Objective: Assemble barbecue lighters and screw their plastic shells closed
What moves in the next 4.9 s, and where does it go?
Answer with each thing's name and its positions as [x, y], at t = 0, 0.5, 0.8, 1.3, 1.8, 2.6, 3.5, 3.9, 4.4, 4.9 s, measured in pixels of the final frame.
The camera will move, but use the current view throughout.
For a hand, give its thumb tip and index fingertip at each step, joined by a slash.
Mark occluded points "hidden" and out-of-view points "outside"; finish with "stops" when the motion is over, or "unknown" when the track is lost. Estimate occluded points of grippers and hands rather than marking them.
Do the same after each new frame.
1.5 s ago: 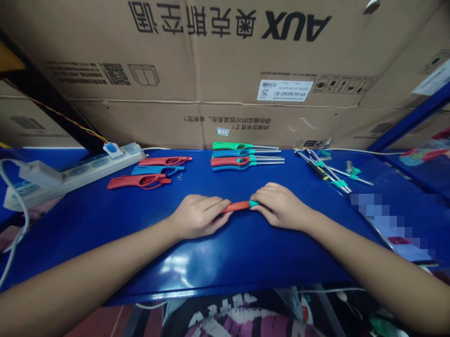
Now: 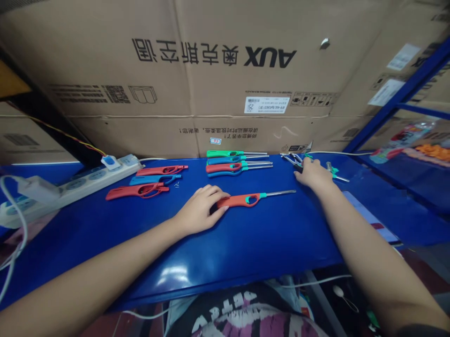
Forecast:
orange-red barbecue lighter: [246, 199] [246, 204] [245, 205] [251, 210] [242, 213] [246, 213] [251, 209] stops
black and yellow screwdriver: [299, 166] [306, 166] [310, 160] [241, 180] [192, 181] [180, 171] [244, 178] [233, 187] stops
left hand: [227, 207]/[232, 198] [227, 213]/[231, 201] [226, 213]/[231, 203] [232, 221]/[237, 209] [231, 223]/[239, 208] [232, 226]/[240, 212] [230, 205]/[232, 193] [214, 179]/[224, 187] [218, 184]/[226, 191] [221, 189]/[227, 192]
right hand: [294, 171]/[304, 164] [300, 164]/[304, 167] [302, 153]/[305, 155] [240, 172]/[244, 172] [198, 183]/[195, 180] [226, 156]/[223, 160] [257, 167]/[256, 174] [246, 181]/[245, 184] stops

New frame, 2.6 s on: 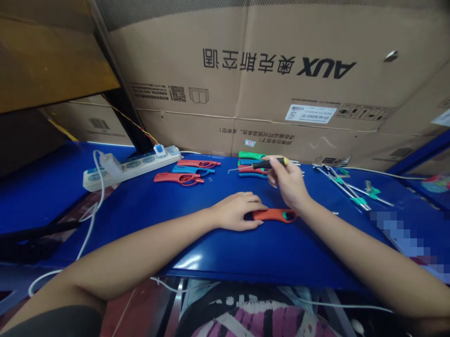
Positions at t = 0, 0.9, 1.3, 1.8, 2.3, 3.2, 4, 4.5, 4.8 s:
black and yellow screwdriver: [267, 164] [306, 181] [295, 186] [293, 187] [295, 188] [308, 181] stops
left hand: [263, 224]/[270, 213] [265, 204]/[266, 194] [252, 178]/[257, 186] [256, 183]/[260, 190] [257, 187]/[261, 191] [265, 203]/[263, 203] [268, 218]/[265, 219] [270, 225]/[273, 205] [264, 223]/[272, 208]
right hand: [270, 158]/[264, 161] [297, 172]/[292, 179] [285, 184]/[282, 187] [285, 183]/[281, 187] [287, 183]/[282, 188] [303, 174]/[298, 179] [283, 193]/[287, 163] [282, 194]/[299, 165] [280, 193]/[298, 166]

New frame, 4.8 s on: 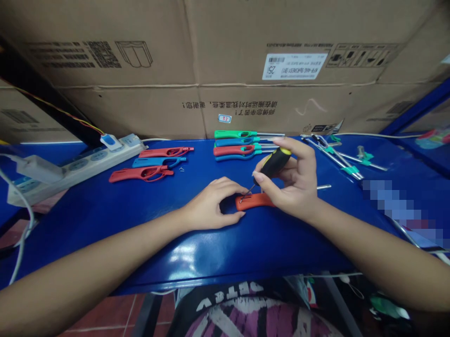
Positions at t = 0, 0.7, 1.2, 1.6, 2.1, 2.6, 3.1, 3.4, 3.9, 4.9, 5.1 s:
black and yellow screwdriver: [270, 168] [267, 175] [260, 173] [261, 171] [262, 181] [258, 174] [262, 177] [258, 175] [280, 188] [271, 176] [265, 169]
left hand: [243, 215]/[251, 196] [242, 211]/[251, 197] [246, 214]/[251, 201] [249, 221]/[247, 209] stops
right hand: [254, 180]/[272, 142] [253, 188]/[268, 151] [247, 192]/[252, 148] [248, 191]/[251, 144] [247, 199]/[250, 155] [255, 187]/[249, 146] [258, 185]/[251, 154] [267, 179]/[252, 153] [265, 195]/[260, 166] [265, 179]/[258, 158] [273, 164]/[255, 142]

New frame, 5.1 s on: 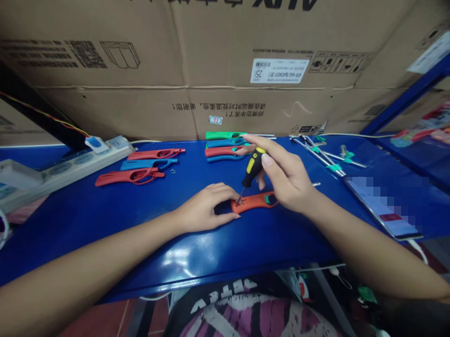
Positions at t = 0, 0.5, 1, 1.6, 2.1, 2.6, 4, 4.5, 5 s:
black and yellow screwdriver: [252, 168] [255, 175] [250, 170] [256, 176] [245, 176] [254, 176] [254, 179] stops
right hand: [260, 163]/[242, 143] [250, 181]/[240, 158] [251, 174]/[240, 139] [249, 185]/[239, 158] [252, 180]/[235, 152] [246, 185]/[240, 159] [253, 182]/[240, 156] [255, 177]/[240, 161] [250, 185]/[236, 158]

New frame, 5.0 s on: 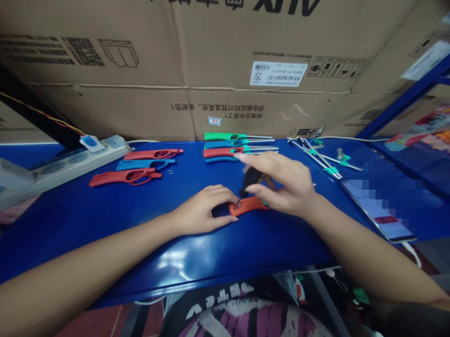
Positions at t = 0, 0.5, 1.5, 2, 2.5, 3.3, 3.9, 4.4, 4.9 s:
black and yellow screwdriver: [250, 181] [249, 180] [237, 183] [244, 185] [242, 183] [242, 183] [248, 177] [317, 121] [305, 139]
right hand: [248, 188]/[234, 160] [259, 176]/[238, 157] [250, 186]/[226, 168] [244, 191]/[234, 172] [255, 184]/[232, 164] [250, 183]/[233, 161] [248, 187]/[233, 156] [304, 119]/[314, 110] [301, 143]/[297, 141]

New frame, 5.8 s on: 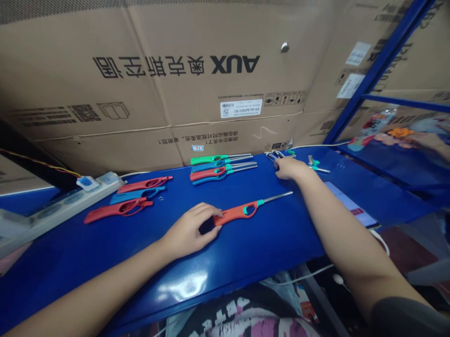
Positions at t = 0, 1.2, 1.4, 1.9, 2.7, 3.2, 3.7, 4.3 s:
orange-red barbecue lighter: [242, 212] [217, 186] stops
left hand: [218, 226]/[224, 218] [196, 195]/[198, 193] [194, 194]/[196, 192] [196, 196]/[199, 192] [197, 196]/[200, 193] [197, 197]/[200, 192] [188, 189]/[191, 184] [166, 183]/[155, 186]
right hand: [278, 175]/[275, 168] [249, 179]/[255, 175] [247, 178]/[253, 170] [249, 176]/[257, 174] [249, 176]/[257, 171] [249, 175]/[255, 168] [230, 187]/[232, 190] [225, 202]/[238, 202]

